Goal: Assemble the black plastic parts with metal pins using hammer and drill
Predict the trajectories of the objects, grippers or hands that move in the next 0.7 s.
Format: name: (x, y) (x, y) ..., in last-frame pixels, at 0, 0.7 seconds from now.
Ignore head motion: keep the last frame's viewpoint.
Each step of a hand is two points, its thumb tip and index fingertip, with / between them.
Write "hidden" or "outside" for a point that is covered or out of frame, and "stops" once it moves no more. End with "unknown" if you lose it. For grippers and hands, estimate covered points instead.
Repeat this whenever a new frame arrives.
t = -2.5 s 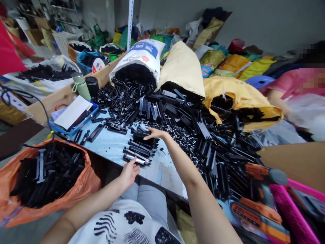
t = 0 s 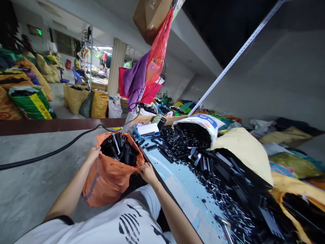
left hand: (101, 148)/(101, 155) (119, 148)/(116, 153)
right hand: (138, 170)/(140, 172) (146, 176)/(146, 170)

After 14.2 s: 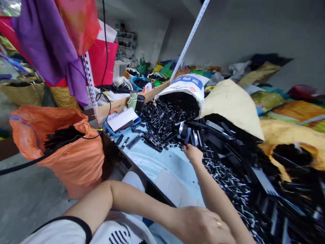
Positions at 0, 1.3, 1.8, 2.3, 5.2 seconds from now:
long black plastic channel piece: (187, 138) (159, 157) (181, 184) (186, 190) (176, 182)
narrow black plastic arm piece: (120, 140) (128, 145) (182, 171) (188, 179) (163, 178)
left hand: outside (131, 145)/(129, 142) (176, 172)/(178, 168) (184, 182)/(185, 176) (127, 213)/(125, 214)
right hand: (185, 146)/(187, 150) (157, 156)/(159, 155) (182, 187)/(184, 182) (191, 187)/(186, 176) unknown

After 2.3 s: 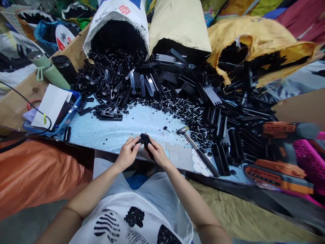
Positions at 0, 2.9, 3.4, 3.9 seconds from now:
long black plastic channel piece: (149, 146) (142, 142) stops
narrow black plastic arm piece: (141, 140) (129, 146) stops
left hand: (140, 145)/(142, 136) (111, 193)/(109, 197) (118, 193)/(112, 195) (140, 173)/(143, 166)

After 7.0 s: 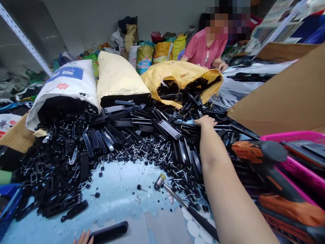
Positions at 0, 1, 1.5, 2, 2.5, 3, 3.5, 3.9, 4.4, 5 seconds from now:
small hammer with black grip: (184, 205) (184, 205) (184, 205) (184, 205) (184, 205) (184, 205) (184, 205) (184, 205) (184, 205) (158, 213)
long black plastic channel piece: hidden hidden hidden (110, 234) (91, 243) outside outside outside (90, 234) (98, 225)
narrow black plastic arm piece: outside outside outside outside outside outside outside outside outside (124, 237)

